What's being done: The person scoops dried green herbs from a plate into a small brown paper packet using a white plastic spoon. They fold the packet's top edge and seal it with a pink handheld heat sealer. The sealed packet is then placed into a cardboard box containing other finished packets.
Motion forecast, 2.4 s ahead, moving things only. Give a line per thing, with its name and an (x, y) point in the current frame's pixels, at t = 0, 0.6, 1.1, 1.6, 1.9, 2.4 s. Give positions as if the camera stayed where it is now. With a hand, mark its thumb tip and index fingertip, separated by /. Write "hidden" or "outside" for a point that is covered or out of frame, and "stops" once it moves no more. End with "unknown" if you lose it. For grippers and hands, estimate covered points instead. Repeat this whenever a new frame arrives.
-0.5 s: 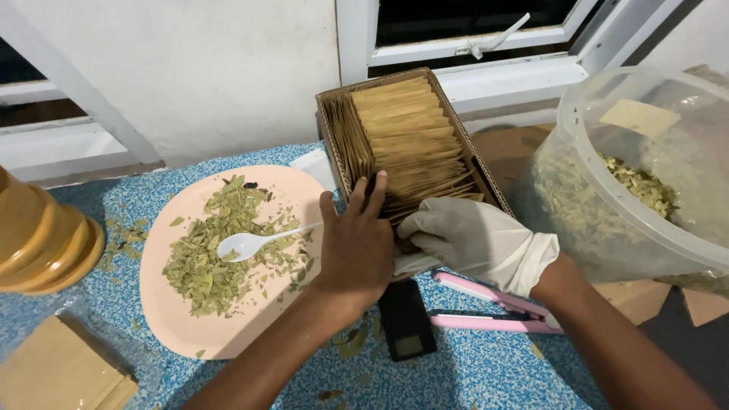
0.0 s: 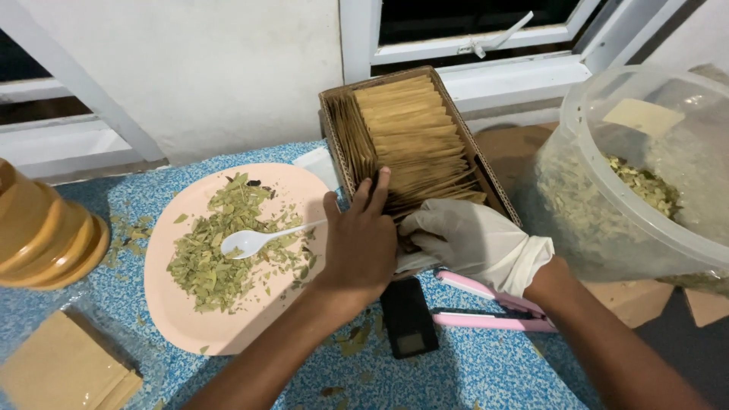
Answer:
small white empty tea bag: hidden hidden (405, 214) (331, 237) (279, 272) (282, 316)
left hand: (388, 246)/(381, 244) (386, 239)/(387, 232) (387, 207)/(385, 212) (317, 224)/(309, 242) (264, 256)/(259, 272) (281, 301)/(268, 301)
right hand: (410, 237)/(398, 233) (411, 229)/(406, 229) (404, 224)/(393, 209) (334, 225)/(329, 215) (281, 254)/(281, 246) (275, 302)/(282, 299)

